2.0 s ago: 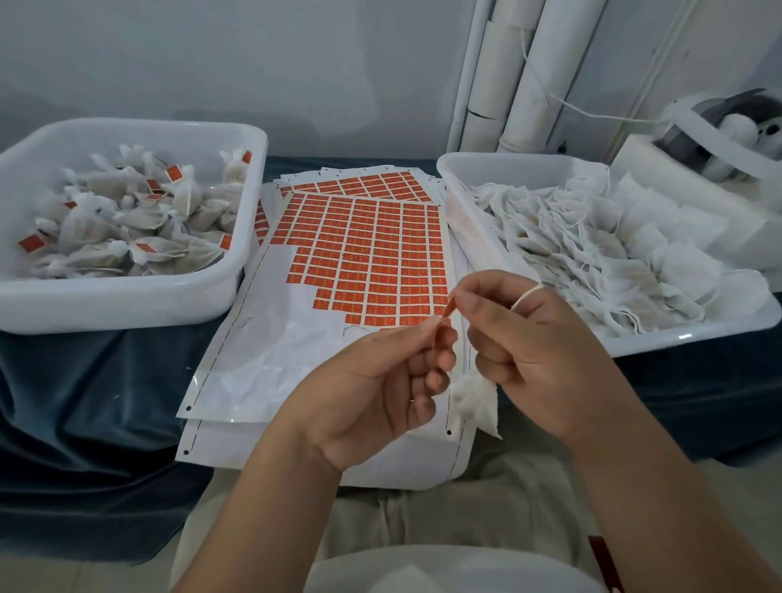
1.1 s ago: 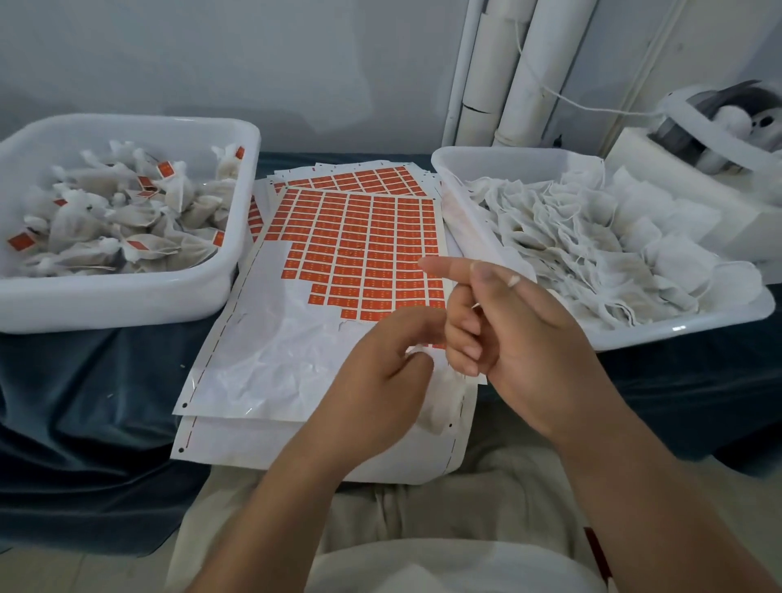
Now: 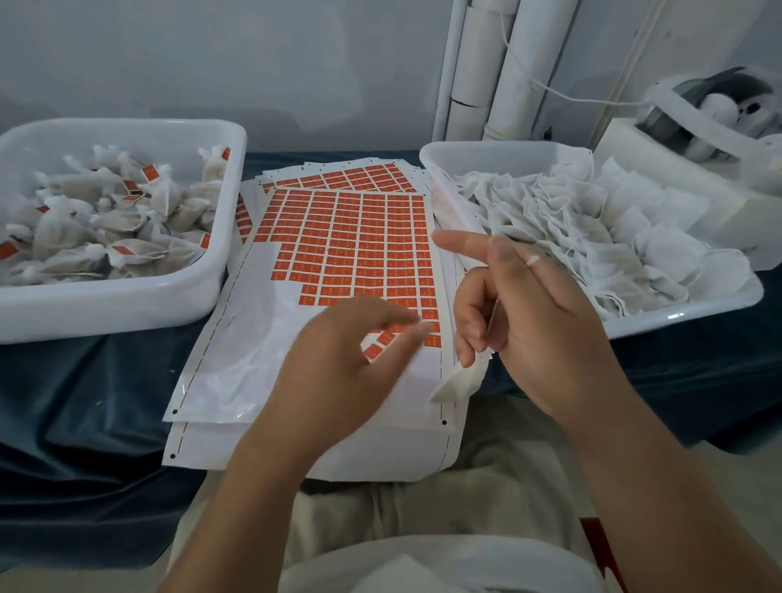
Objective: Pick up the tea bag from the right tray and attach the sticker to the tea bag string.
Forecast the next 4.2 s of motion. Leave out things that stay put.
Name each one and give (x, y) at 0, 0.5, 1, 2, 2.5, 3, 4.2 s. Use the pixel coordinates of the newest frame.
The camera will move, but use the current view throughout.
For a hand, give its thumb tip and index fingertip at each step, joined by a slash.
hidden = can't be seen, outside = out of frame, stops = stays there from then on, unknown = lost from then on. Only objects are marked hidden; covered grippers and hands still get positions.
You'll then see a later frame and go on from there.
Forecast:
white tea bag with string: (462, 381) (436, 390) (409, 399) (414, 364) (379, 336) (425, 369) (364, 395)
left hand: (431, 322)/(418, 315) (467, 341)/(485, 357) (455, 348)/(463, 377) (429, 318)/(471, 330) (396, 296)/(425, 302) (434, 359)/(419, 407) (415, 327)/(405, 381)
right hand: (489, 239)/(434, 232) (481, 247)/(421, 262) (489, 253)/(494, 297) (461, 268)/(440, 294) (413, 332)/(419, 347) (418, 343)/(425, 348) (424, 340)/(413, 361)

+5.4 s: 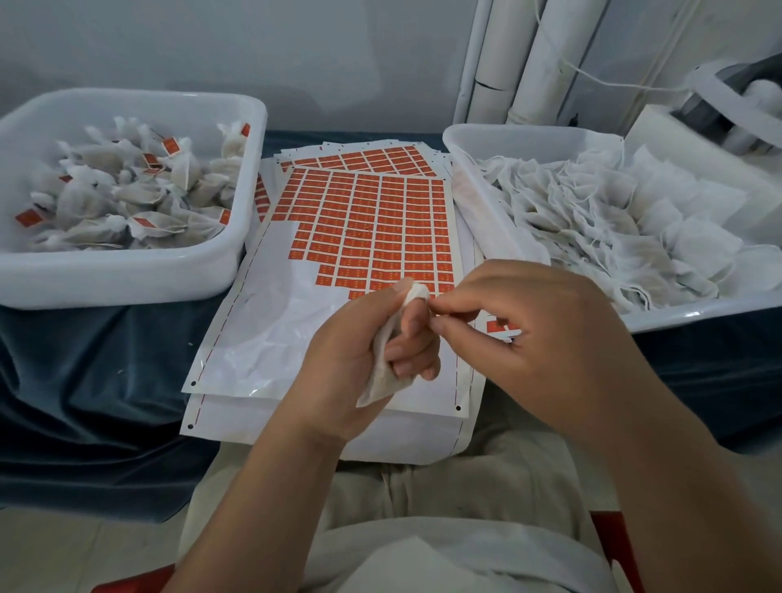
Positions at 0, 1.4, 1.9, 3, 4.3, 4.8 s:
white tea bag with string: (386, 361) (420, 338) (483, 348) hidden (455, 356) (438, 367)
orange sticker: (400, 321) (400, 321) (400, 321) (409, 315) (426, 291) (451, 309)
left hand: (413, 284)/(417, 337) (407, 270)/(409, 254) (357, 268)/(362, 260) (383, 315)/(384, 319) (403, 281)/(396, 228) (435, 294)/(425, 235)
right hand: (442, 311)/(431, 316) (478, 256)/(479, 266) (513, 231)/(514, 243) (423, 312)/(409, 311) (457, 274)/(451, 248) (454, 276)/(444, 249)

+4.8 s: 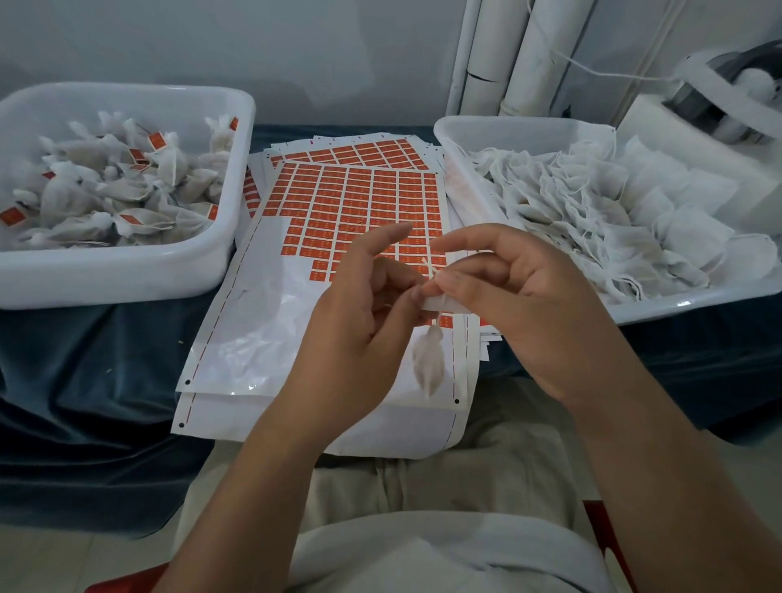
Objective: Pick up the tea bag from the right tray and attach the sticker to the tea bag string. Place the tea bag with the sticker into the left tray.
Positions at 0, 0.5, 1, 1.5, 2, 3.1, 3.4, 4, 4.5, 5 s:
white tea bag with string: (428, 361) (408, 347) (409, 357) (393, 365) (385, 373) (385, 369) (383, 365) (288, 251) (172, 228) (153, 224)
orange sticker: (440, 302) (431, 293) (435, 290) (432, 294) (433, 311) (414, 290) (417, 299) (268, 154) (199, 193) (136, 228)
left hand: (424, 287)/(413, 227) (394, 260)/(393, 228) (428, 290)/(433, 295) (423, 278)/(444, 293) (425, 288)/(436, 305) (419, 286)/(431, 299) (403, 282)/(423, 290) (246, 141)/(268, 158) (141, 132)/(152, 146) (310, 212)/(327, 239)
right hand: (443, 269)/(433, 242) (445, 261)/(437, 238) (453, 261)/(444, 238) (448, 261)/(443, 240) (437, 272)/(423, 251) (415, 288)/(414, 319) (420, 289)/(418, 324) (435, 264)/(395, 289) (559, 213)/(558, 215) (565, 278)/(589, 301)

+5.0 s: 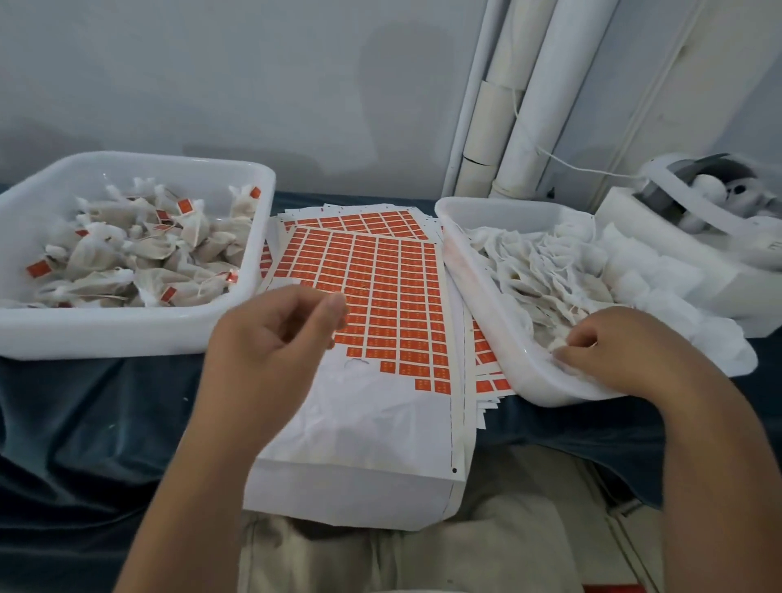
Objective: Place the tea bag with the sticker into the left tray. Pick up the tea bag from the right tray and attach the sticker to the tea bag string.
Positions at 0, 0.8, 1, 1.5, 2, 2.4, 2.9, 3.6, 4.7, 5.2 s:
white tea bag with string: (565, 355) (464, 422) (441, 405) (411, 419) (393, 378) (416, 417) (415, 391) (407, 377) (412, 421) (413, 450)
left hand: (334, 294)/(345, 314) (466, 371)/(460, 390) (429, 346)/(440, 344) (446, 360)/(453, 364) (423, 361)/(427, 385) (441, 378)/(448, 416) (430, 357)/(456, 371) (421, 364)/(432, 384) (419, 371)/(427, 426) (442, 405)/(461, 448)
right hand: (556, 352)/(579, 375) (466, 358)/(448, 343) (478, 370)/(459, 366) (457, 364)/(458, 406) (474, 341)/(492, 373) (486, 324)/(470, 350) (472, 327)/(450, 345) (429, 380)/(424, 390) (445, 401)/(434, 398) (440, 401)/(433, 424)

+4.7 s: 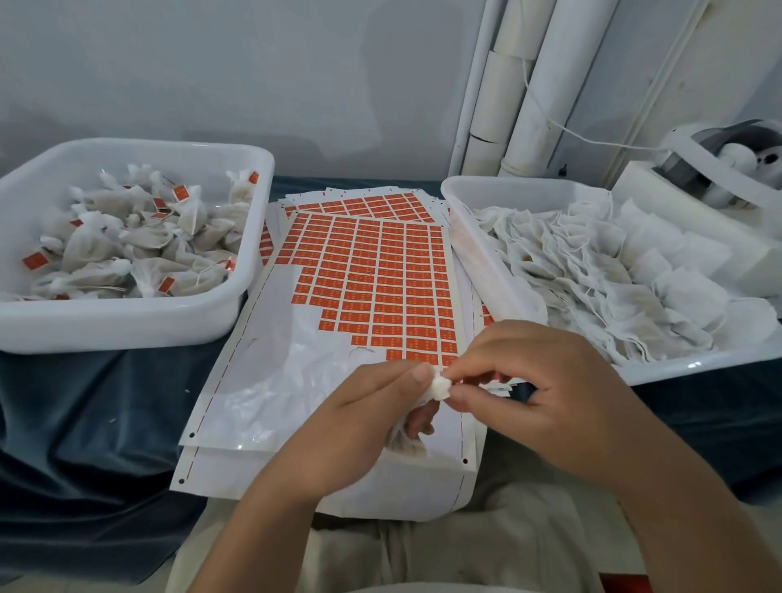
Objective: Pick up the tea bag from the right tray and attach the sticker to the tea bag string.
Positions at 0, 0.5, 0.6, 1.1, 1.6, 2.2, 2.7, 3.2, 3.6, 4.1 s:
white tea bag with string: (419, 413) (420, 444) (418, 444) (404, 432) (397, 429) (413, 397) (395, 366) (425, 374) (417, 375) (392, 374)
left hand: (426, 360)/(435, 417) (450, 397)/(471, 442) (449, 402)/(469, 443) (439, 372)/(453, 406) (424, 370)/(440, 418) (420, 342)/(444, 395) (387, 311)/(424, 354) (410, 331)/(442, 357) (427, 335)/(449, 352) (407, 322)/(412, 343)
right hand: (454, 392)/(442, 388) (448, 392)/(441, 416) (452, 392)/(441, 422) (445, 363)/(438, 366) (449, 380)/(432, 389) (453, 355)/(443, 382) (461, 336)/(446, 334) (447, 341)/(441, 351) (440, 345)/(432, 354) (461, 327)/(451, 334)

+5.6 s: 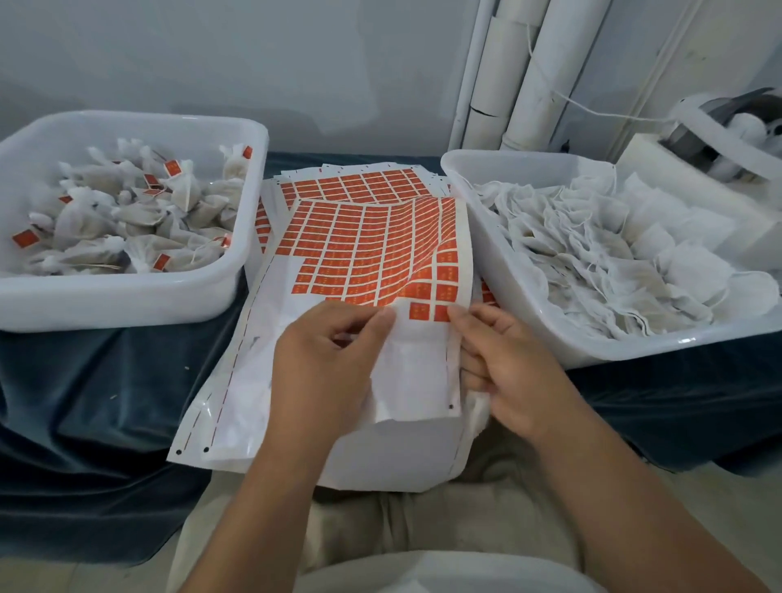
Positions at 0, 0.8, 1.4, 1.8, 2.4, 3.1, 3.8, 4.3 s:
white tea bag with string: (477, 413) hidden hidden (496, 418) (492, 419) (475, 442) (484, 424) hidden
sheet of orange stickers: (360, 302) (369, 314) (366, 316) (364, 311) (372, 326) (379, 334) (370, 332) (372, 329)
left hand: (388, 310)/(385, 308) (417, 322)/(422, 335) (418, 322)/(417, 333) (395, 312)/(396, 325) (394, 324)/(404, 346) (414, 334)/(418, 343) (411, 328)/(411, 343) (403, 323)/(411, 344)
right hand: (453, 303)/(433, 307) (421, 330)/(425, 352) (431, 326)/(437, 359) (432, 321)/(425, 331) (424, 332)/(418, 345) (434, 323)/(410, 333) (417, 332)/(414, 336) (430, 335)/(419, 323)

